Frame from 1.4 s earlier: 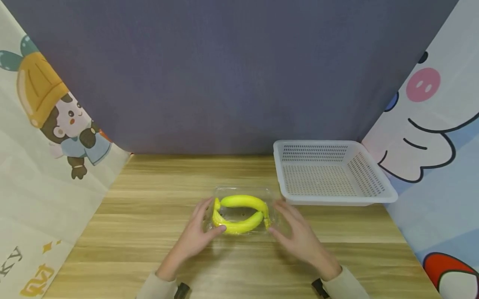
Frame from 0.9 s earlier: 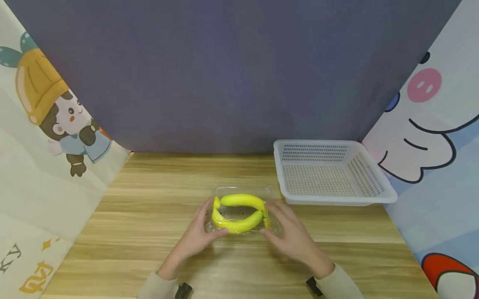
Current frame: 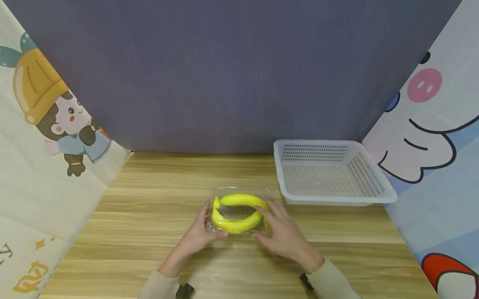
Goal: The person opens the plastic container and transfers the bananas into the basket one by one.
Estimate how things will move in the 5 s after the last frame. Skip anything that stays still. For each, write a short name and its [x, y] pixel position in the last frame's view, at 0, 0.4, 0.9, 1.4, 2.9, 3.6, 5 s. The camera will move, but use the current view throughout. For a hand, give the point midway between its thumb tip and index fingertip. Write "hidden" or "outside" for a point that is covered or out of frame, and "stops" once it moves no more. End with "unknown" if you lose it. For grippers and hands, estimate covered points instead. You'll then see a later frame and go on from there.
right hand: [258, 223] [255, 223] [255, 222] [255, 221] [258, 220] [260, 217] [261, 207]

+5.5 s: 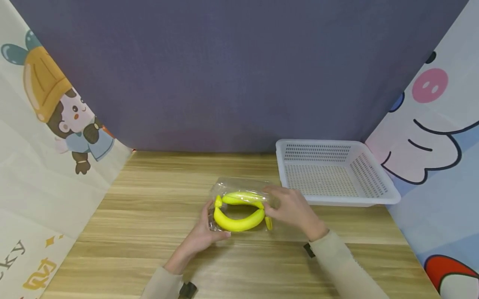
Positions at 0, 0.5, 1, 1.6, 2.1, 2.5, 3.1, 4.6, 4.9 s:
right hand: [266, 199] [268, 191] [271, 185] [273, 178] [274, 171] [277, 165] [282, 162] [271, 176] [268, 179]

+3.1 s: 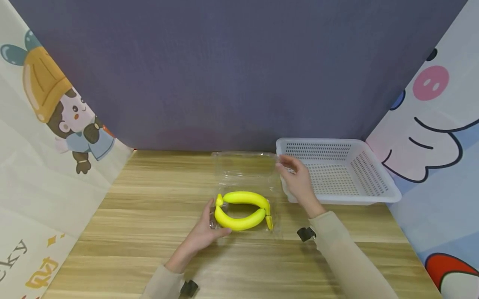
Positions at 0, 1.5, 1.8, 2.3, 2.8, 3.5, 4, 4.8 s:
right hand: [282, 161] [271, 175] [268, 178] [263, 183] [261, 186] [257, 187] [255, 189] [251, 195]

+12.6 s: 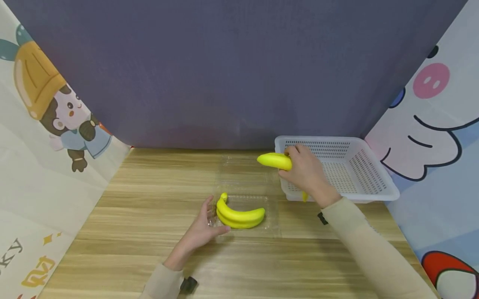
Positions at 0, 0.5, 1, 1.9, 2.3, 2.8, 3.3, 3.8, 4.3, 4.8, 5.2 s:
yellow banana: [287, 163] [298, 161] [306, 157] [313, 160] [313, 161] [312, 163] [307, 167] [305, 171] [311, 172] stops
right hand: [286, 164] [298, 161] [307, 157] [313, 161] [313, 162] [313, 163] [307, 166] [305, 163] [304, 163] [299, 163] [294, 165]

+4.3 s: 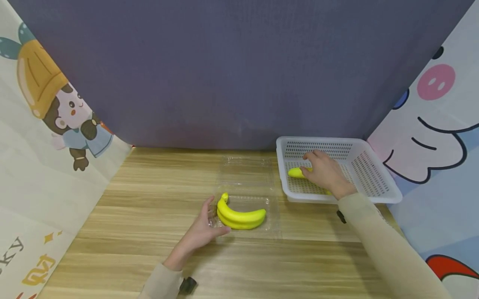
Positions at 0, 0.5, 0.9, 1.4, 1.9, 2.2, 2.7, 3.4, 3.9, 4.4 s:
right hand: [306, 164] [300, 164] [296, 166] [289, 170] [283, 174] [280, 177] [273, 183] [265, 193] [259, 199] [253, 203]

